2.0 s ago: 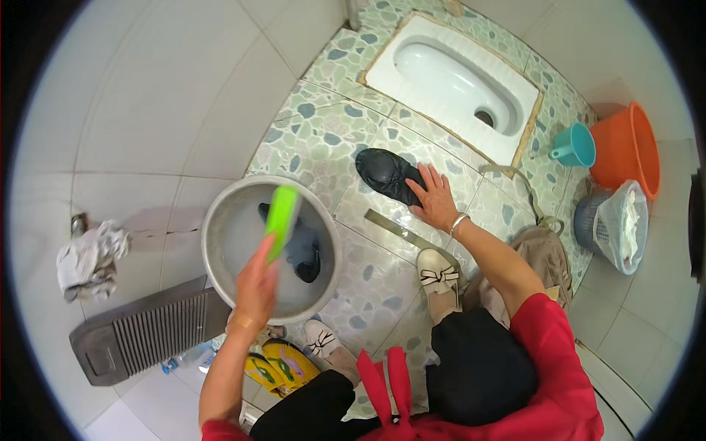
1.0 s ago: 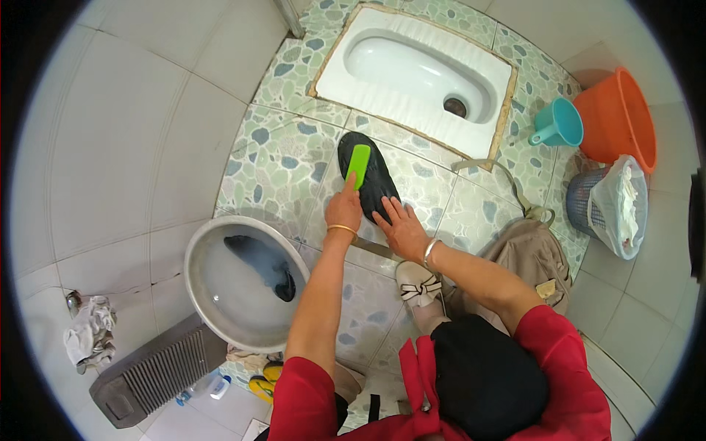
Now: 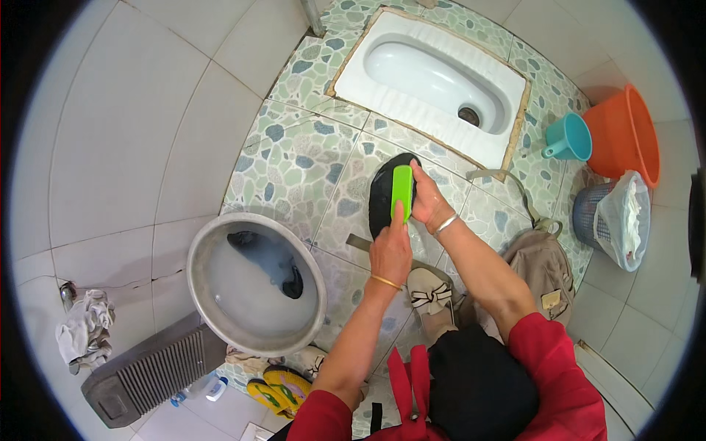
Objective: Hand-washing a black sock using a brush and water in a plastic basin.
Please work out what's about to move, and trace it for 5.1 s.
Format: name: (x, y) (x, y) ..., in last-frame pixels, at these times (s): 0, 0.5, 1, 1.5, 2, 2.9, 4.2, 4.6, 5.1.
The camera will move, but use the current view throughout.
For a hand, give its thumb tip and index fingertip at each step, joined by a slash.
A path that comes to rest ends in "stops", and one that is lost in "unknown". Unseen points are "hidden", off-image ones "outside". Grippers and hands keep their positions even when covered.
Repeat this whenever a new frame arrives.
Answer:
green scrub brush: (402, 198) (392, 168) (189, 263) (234, 283) (232, 292) outside (274, 289) (261, 293) (253, 285)
black sock: (387, 196) (385, 157) (282, 197) (277, 248) (295, 241) (300, 223) (310, 242) (309, 260) (314, 261)
left hand: (402, 227)/(394, 201) (394, 199)/(384, 172) (192, 288)/(185, 259) (251, 302)/(233, 286) (243, 304)/(229, 290) outside (285, 299)/(270, 284) (272, 303)/(254, 288) (266, 296)/(252, 281)
right hand: (409, 159)/(392, 165) (407, 133)/(391, 140) (240, 185)/(226, 199) (244, 254)/(240, 263) (253, 254)/(252, 260) (255, 269)/(255, 259) (265, 249)/(264, 256) (258, 258)/(255, 267) (259, 258)/(259, 270)

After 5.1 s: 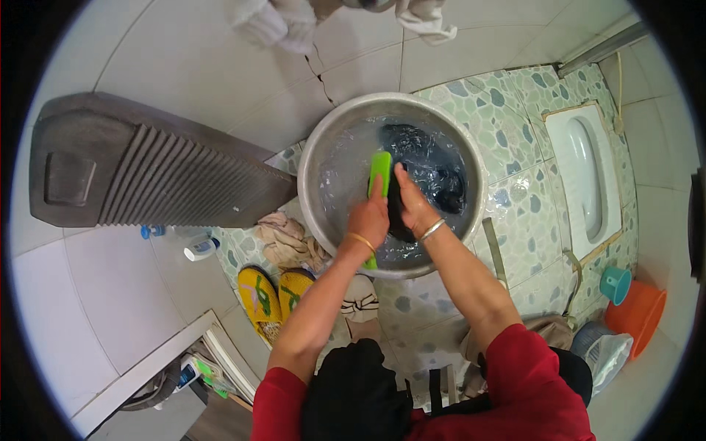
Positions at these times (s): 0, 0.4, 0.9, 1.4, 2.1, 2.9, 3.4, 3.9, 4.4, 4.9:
green scrub brush: (378, 182) (396, 190) (388, 179) (352, 186) (394, 200) (390, 192) (368, 178) (359, 190) (358, 172) (392, 169)
black sock: (397, 204) (404, 209) (394, 198) (396, 177) (392, 178) (395, 177) (393, 196) (379, 209) (379, 202) (382, 219)
black sock: (435, 171) (435, 171) (435, 171) (435, 171) (435, 171) (435, 171) (435, 171) (396, 152) (405, 181) (401, 197)
left hand: (385, 202)/(379, 177) (398, 214)/(393, 187) (392, 203)/(387, 177) (359, 194)/(345, 183) (394, 225)/(386, 197) (383, 206)/(373, 181) (385, 196)/(353, 168) (365, 221)/(345, 190) (364, 192)/(350, 166) (392, 189)/(386, 169)
right hand: (400, 165)/(379, 172) (411, 167)/(390, 174) (403, 168)/(386, 172) (389, 208)/(396, 204) (415, 161)/(395, 164) (409, 169)/(397, 170) (395, 239)/(394, 230) (411, 167)/(409, 139) (421, 162)/(413, 145) (408, 171)/(398, 168)

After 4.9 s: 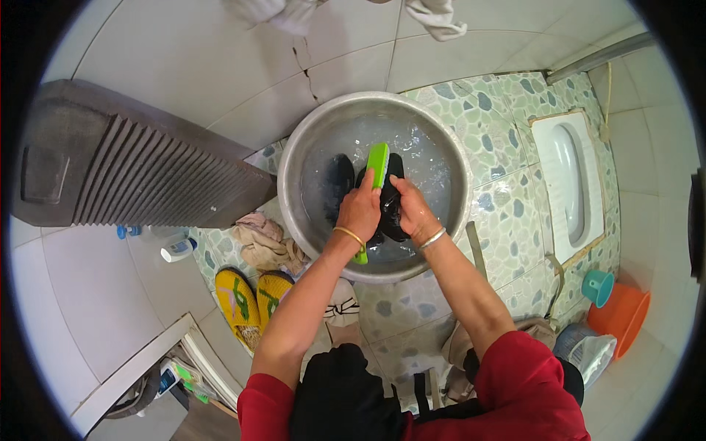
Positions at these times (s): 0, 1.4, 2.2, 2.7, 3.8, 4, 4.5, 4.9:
green scrub brush: (377, 172) (375, 156) (353, 173) (349, 165) (366, 162) (389, 186) (382, 184) (358, 176)
black sock: (392, 201) (396, 200) (395, 178) (388, 180) (403, 167) (408, 163) (402, 178) (400, 165)
left hand: (377, 192)/(371, 171) (380, 182)/(373, 157) (352, 189)/(345, 173) (350, 174)/(343, 148) (369, 188)/(363, 164) (387, 210)/(380, 182) (385, 210)/(377, 186) (359, 192)/(352, 173)
right hand: (393, 174)/(383, 171) (399, 181)/(395, 169) (420, 152)/(413, 143) (408, 165)/(402, 156) (428, 144)/(404, 143) (408, 162)/(395, 166) (403, 170)/(390, 170) (388, 176)/(382, 175)

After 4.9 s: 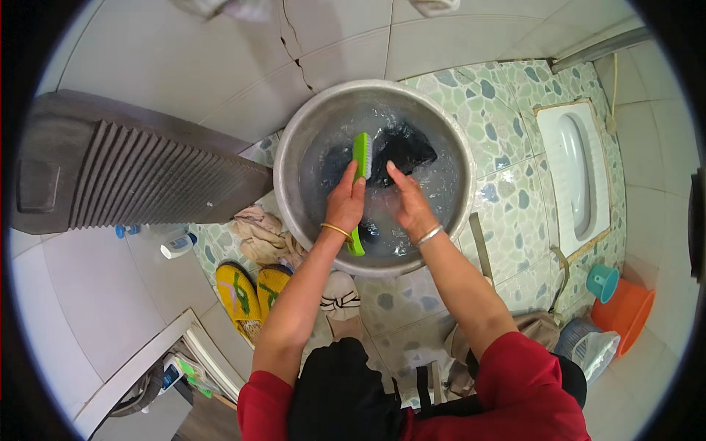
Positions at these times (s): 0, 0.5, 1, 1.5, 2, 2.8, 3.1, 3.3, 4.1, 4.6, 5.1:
green scrub brush: (360, 165) (402, 185) (393, 184) (395, 172) (306, 180) (265, 229) (230, 339) (217, 365) (195, 360) stops
black sock: (402, 154) (429, 160) (417, 177) (406, 180) (397, 182) (402, 182) (426, 171) (425, 171) (406, 197) (403, 197) (404, 173)
green soap bar: (186, 366) (186, 366) (186, 366) (186, 366) (186, 366) (186, 366) (186, 366) (186, 366) (182, 375) (179, 381) (186, 394)
left hand: (361, 182)/(353, 163) (397, 210)/(390, 179) (387, 212)/(380, 185) (387, 198)/(384, 169) (310, 194)/(312, 161) (294, 247)/(259, 223) (255, 342)/(248, 335) (235, 362)/(229, 357) (195, 366)/(181, 357) (183, 375)/(173, 372) (174, 372)/(183, 363)
right hand: (390, 166)/(385, 164) (417, 158)/(406, 159) (426, 161)/(416, 161) (420, 153)/(396, 164) (397, 182)/(394, 183) (397, 196)/(408, 170) (421, 193)/(431, 174) (433, 184)/(436, 167) (398, 199)/(417, 176) (419, 182)/(406, 171) (417, 165)/(431, 154)

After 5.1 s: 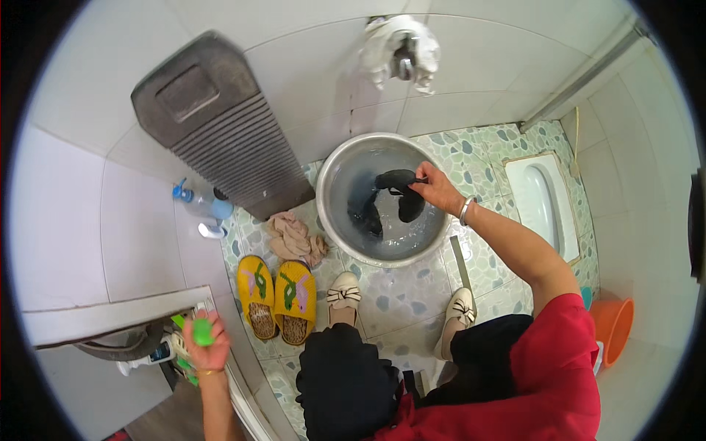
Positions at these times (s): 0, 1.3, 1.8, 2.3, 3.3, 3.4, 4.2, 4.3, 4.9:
black sock: (403, 191) (424, 215) (419, 215) (433, 206) (454, 189) (453, 192) (432, 200) (440, 202) (427, 214)
green soap bar: (202, 330) (422, 192) (416, 196) (412, 218) hidden hidden (400, 181) (413, 182) (407, 181)
left hand: (186, 321)/(200, 314) (420, 174)/(411, 177) (415, 191)/(410, 186) (417, 193)/(414, 188) (389, 223)/(397, 216) (389, 223)/(395, 215) (398, 169)/(404, 175) (420, 179)/(422, 179) (412, 196)/(409, 187)
right hand: (411, 186)/(420, 179) (441, 185)/(418, 187) (442, 185)/(413, 190) (450, 179)/(424, 186) (475, 168)/(452, 164) (473, 170)/(450, 165) (445, 183)/(435, 184) (445, 191)/(434, 193) (428, 199)/(413, 201)

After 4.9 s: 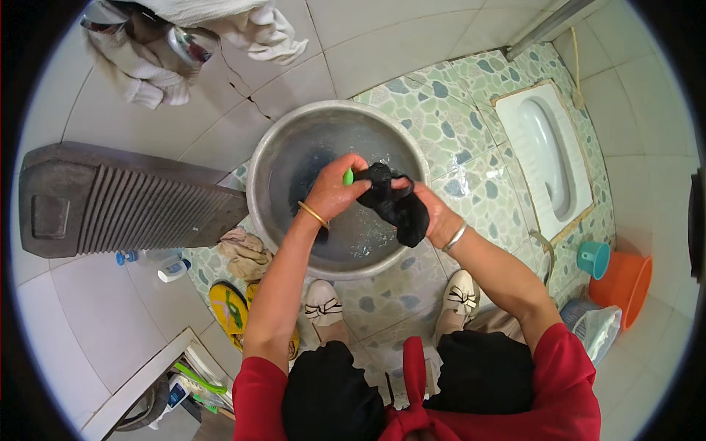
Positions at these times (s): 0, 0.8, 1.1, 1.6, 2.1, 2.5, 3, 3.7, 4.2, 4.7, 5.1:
black sock: (309, 193) (309, 193) (309, 193) (309, 193) (309, 193) (309, 193) (309, 193) (309, 193) (310, 178) (333, 184) (356, 186)
black sock: (395, 202) (376, 211) (384, 207) (386, 195) (389, 192) (396, 209) (413, 205) (473, 174) stops
green soap bar: (349, 176) (345, 160) (329, 157) (317, 191) (410, 208) (372, 156) (339, 170) (300, 188) (322, 205) (343, 219) (368, 232)
left hand: (368, 183)/(362, 172) (361, 155)/(353, 152) (349, 144)/(342, 145) (324, 172)/(340, 156) (442, 222)/(432, 198) (388, 147)/(372, 148) (394, 161)/(393, 174) (316, 181)/(312, 181) (324, 223)/(316, 208) (341, 219)/(338, 209) (381, 238)/(377, 229)
right hand: (393, 181)/(374, 186) (379, 220)/(361, 201) (388, 198)/(365, 184) (410, 161)/(374, 168) (418, 161)/(404, 175) (408, 168)/(381, 173) (416, 170)/(395, 182) (478, 165)/(478, 164) (385, 203)/(381, 201) (366, 186)/(358, 198) (382, 168)/(357, 175)

